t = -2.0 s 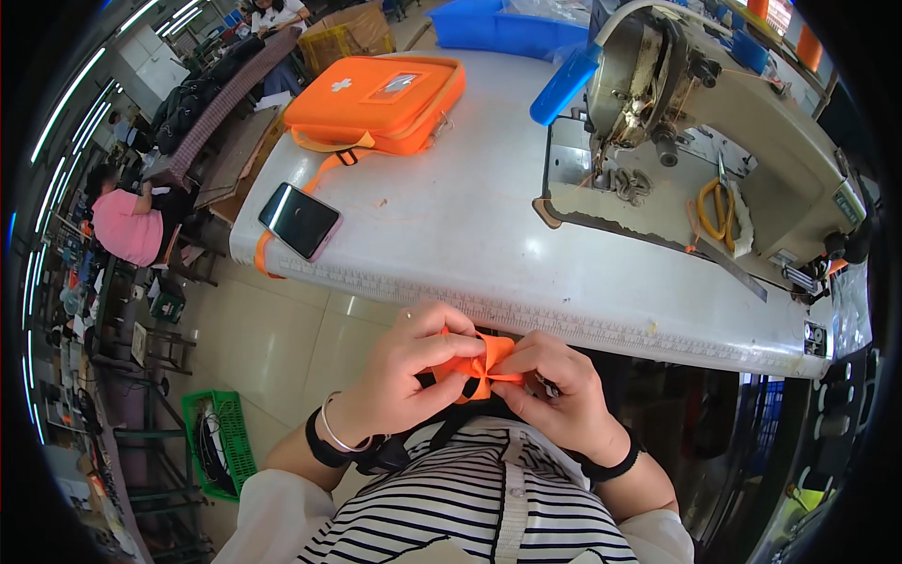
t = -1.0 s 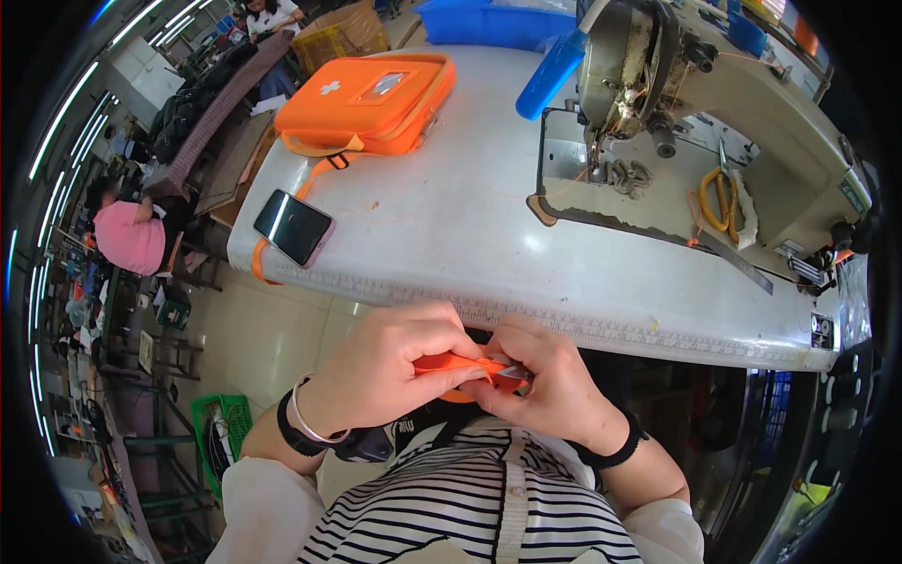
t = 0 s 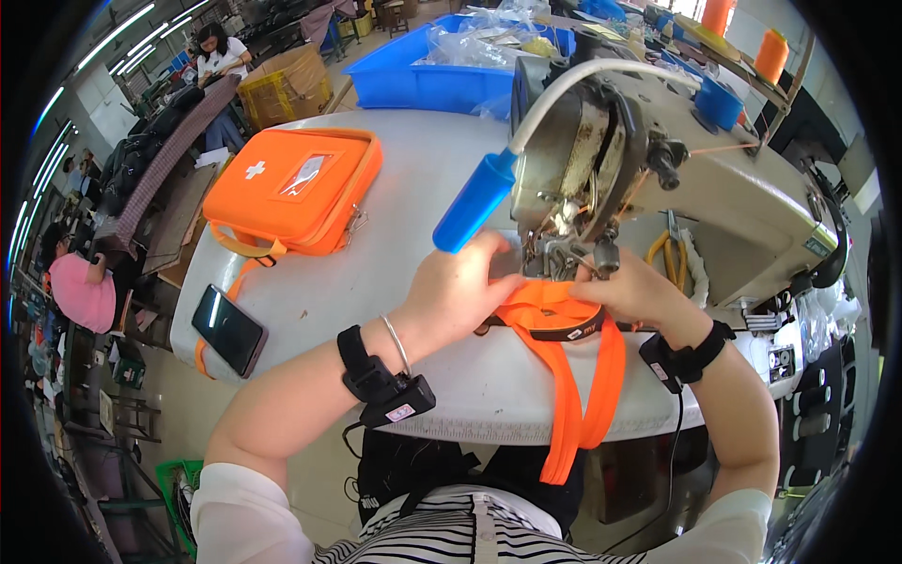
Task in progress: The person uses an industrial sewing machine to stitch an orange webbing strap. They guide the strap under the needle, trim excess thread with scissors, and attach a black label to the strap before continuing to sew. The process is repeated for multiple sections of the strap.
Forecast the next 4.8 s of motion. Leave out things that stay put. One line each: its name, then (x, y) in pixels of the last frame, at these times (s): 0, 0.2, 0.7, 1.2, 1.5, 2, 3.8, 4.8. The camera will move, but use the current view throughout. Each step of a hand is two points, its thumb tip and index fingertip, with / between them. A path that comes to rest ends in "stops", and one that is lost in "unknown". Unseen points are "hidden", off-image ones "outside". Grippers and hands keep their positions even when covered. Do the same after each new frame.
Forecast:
orange webbing strap with black label: (561, 324) (558, 326) (573, 344) (559, 350) (561, 353) (566, 364) (578, 344) (568, 333)
left hand: (506, 279)/(502, 251) (518, 273)/(512, 265) (528, 312)/(523, 307) (521, 280)/(530, 267) (518, 294)/(531, 278) (492, 259)/(479, 260) (515, 315)/(526, 280) (517, 275)/(522, 256)
right hand: (570, 291)/(586, 298) (573, 298)/(588, 296) (572, 309)/(578, 296) (573, 313)/(566, 292) (569, 304)/(560, 286) (577, 306)/(564, 285) (587, 301)/(578, 280) (605, 289)/(598, 280)

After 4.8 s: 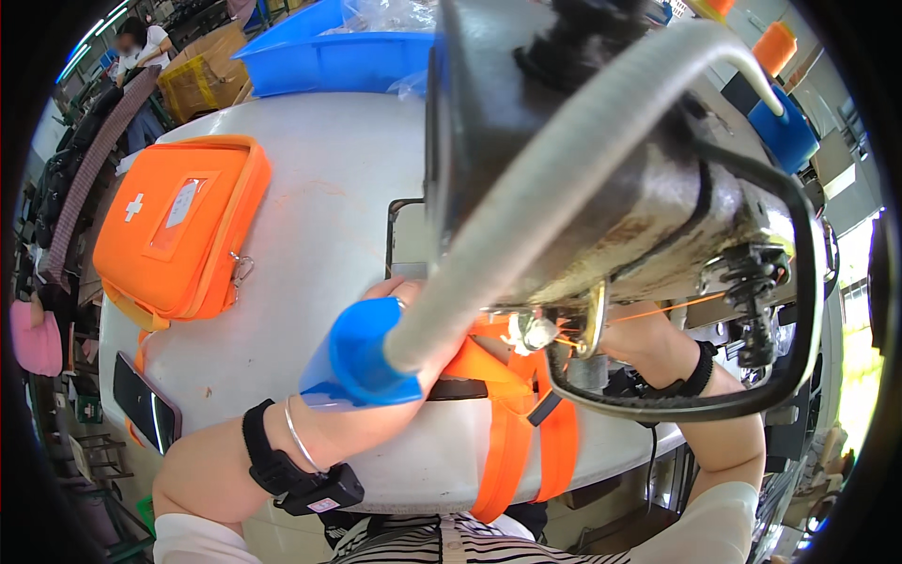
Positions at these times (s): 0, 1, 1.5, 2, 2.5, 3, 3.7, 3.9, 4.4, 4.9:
orange webbing strap with black label: (524, 395) (512, 397) (507, 395) (507, 395) (500, 396) (500, 398) (500, 394) (499, 393) (500, 392) (501, 386)
small metal thread snips: hidden hidden hidden hidden hidden (541, 396) (538, 374) (536, 374) (531, 369) (527, 352)
left hand: (454, 332)/(459, 304) (448, 369)/(460, 347) (456, 344)/(461, 322) (442, 353)/(457, 324) (435, 349)/(454, 316) (446, 345)/(466, 318) (450, 338)/(462, 319) (445, 343)/(465, 316) (431, 358)/(456, 325) (430, 353)/(455, 320)
right hand: (569, 329)/(559, 311) (721, 374)/(729, 343) (720, 372)/(726, 343) (721, 375)/(727, 348) (616, 439)/(592, 411) (548, 372)/(521, 317) (547, 361)/(533, 330) (545, 361)/(534, 331) (529, 353)/(530, 329) (543, 338)/(541, 321)

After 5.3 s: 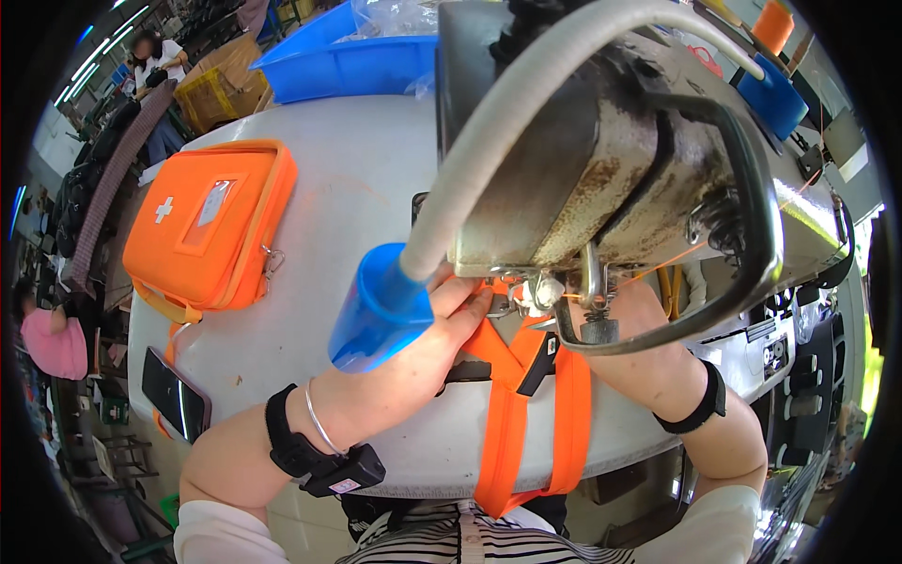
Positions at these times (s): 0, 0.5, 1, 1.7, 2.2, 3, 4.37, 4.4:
orange webbing strap with black label: (524, 367) (524, 366) (517, 373) (524, 368) (523, 370) (518, 376) (396, 521) (396, 522)
left hand: (454, 335)/(476, 306) (453, 321)/(475, 289) (456, 334)/(461, 321) (455, 326)/(472, 297) (463, 311)/(471, 301) (463, 321)/(491, 303) (378, 510)/(398, 520) (378, 510)/(399, 519)
right hand: (577, 323)/(574, 320) (740, 348)/(738, 315) (740, 365)/(748, 335) (741, 364)/(749, 335) (865, 252)/(863, 238) (841, 213)/(839, 215) (441, 469)/(420, 446) (440, 467)/(422, 443)

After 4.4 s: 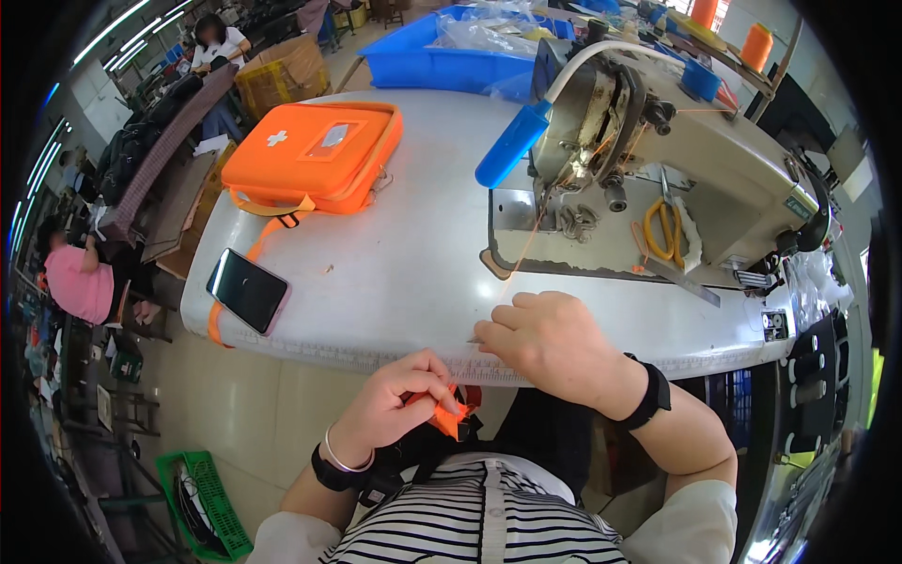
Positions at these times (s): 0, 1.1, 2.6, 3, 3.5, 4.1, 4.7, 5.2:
orange webbing strap with black label: (445, 416) (437, 411) (475, 417) (478, 421) (481, 403) (475, 394) stops
small metal thread snips: hidden (505, 364) (501, 408) (501, 410) (547, 394) (499, 406) (514, 397) (506, 394)
left hand: (430, 405)/(451, 410) (420, 402)/(433, 400) (466, 416)/(495, 375) (471, 423)/(503, 377) (473, 402)/(484, 379) (470, 383)/(475, 359) (473, 384)/(478, 362) (463, 370)/(478, 350)
right hand: (495, 353)/(484, 329) (472, 381)/(472, 342) (503, 422)/(507, 399) (497, 425)/(504, 405) (505, 409)/(509, 373) (490, 415)/(505, 387) (498, 412)/(516, 391) (499, 401)/(517, 383)

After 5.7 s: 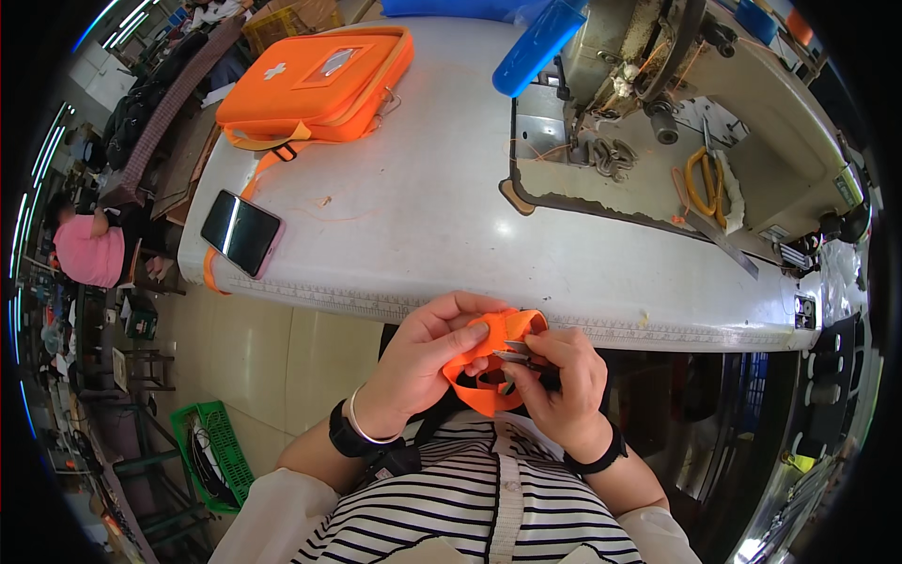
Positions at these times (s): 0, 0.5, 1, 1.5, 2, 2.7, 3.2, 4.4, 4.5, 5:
orange webbing strap with black label: (492, 352) (483, 353) (505, 383) (581, 378) (521, 349) (316, 401) (288, 408) (318, 414) (319, 409) (325, 421)
small metal thread snips: (519, 355) (626, 297) (679, 216) stops
left hand: (479, 325)/(503, 306) (479, 336)/(494, 319) (500, 386)/(519, 351) (525, 415)/(539, 386) (354, 410)/(370, 358) (304, 450)/(281, 397) (248, 425)/(253, 405) (284, 441)/(280, 416) (271, 440)/(278, 425) (267, 438)/(278, 432)
right hand: (502, 363)/(527, 339) (605, 301)/(627, 280) (504, 408)/(507, 360) (668, 414)/(654, 368) (666, 255)/(666, 232) (309, 309)/(295, 324) (289, 350)/(284, 336) (344, 347)/(344, 331) (352, 343)/(362, 339) (354, 357)/(368, 358)

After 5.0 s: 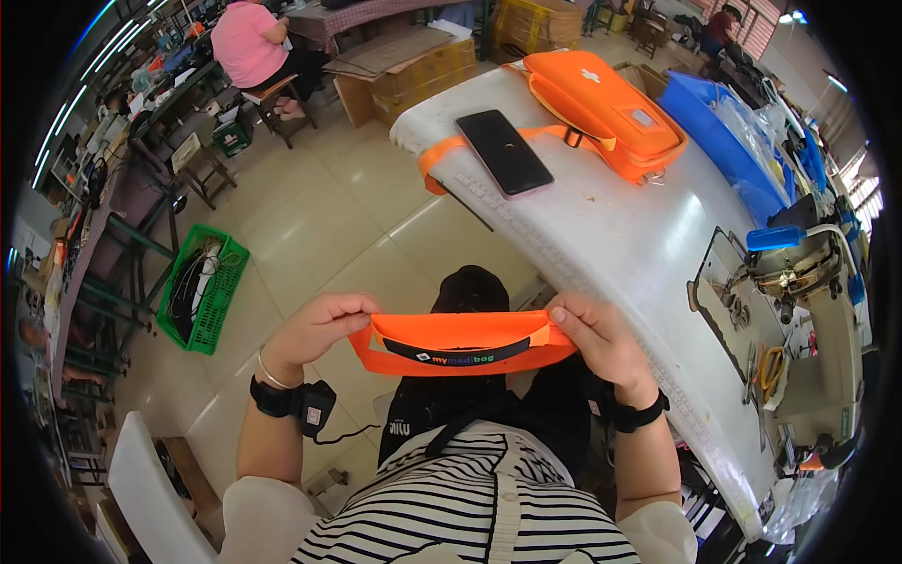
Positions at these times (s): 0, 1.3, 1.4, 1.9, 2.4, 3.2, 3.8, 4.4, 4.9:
orange webbing strap with black label: (459, 344) (462, 348) (460, 348) (466, 355) (497, 363) (485, 345) (393, 274) (416, 292) (418, 293)
left hand: (367, 318)/(382, 321) (396, 336)/(391, 327) (396, 339)/(390, 327) (394, 330)/(387, 338) (397, 356)/(404, 363) (430, 290)/(486, 300) (253, 189)/(285, 168) (273, 220)/(299, 220) (271, 226)/(294, 204)
right hand: (550, 314)/(546, 322) (542, 335)/(540, 328) (544, 339)/(541, 330) (542, 338)/(543, 343) (574, 330)/(574, 341) (481, 339)/(476, 335) (508, 389)/(516, 372) (563, 372)/(558, 366) (544, 380)/(545, 366)

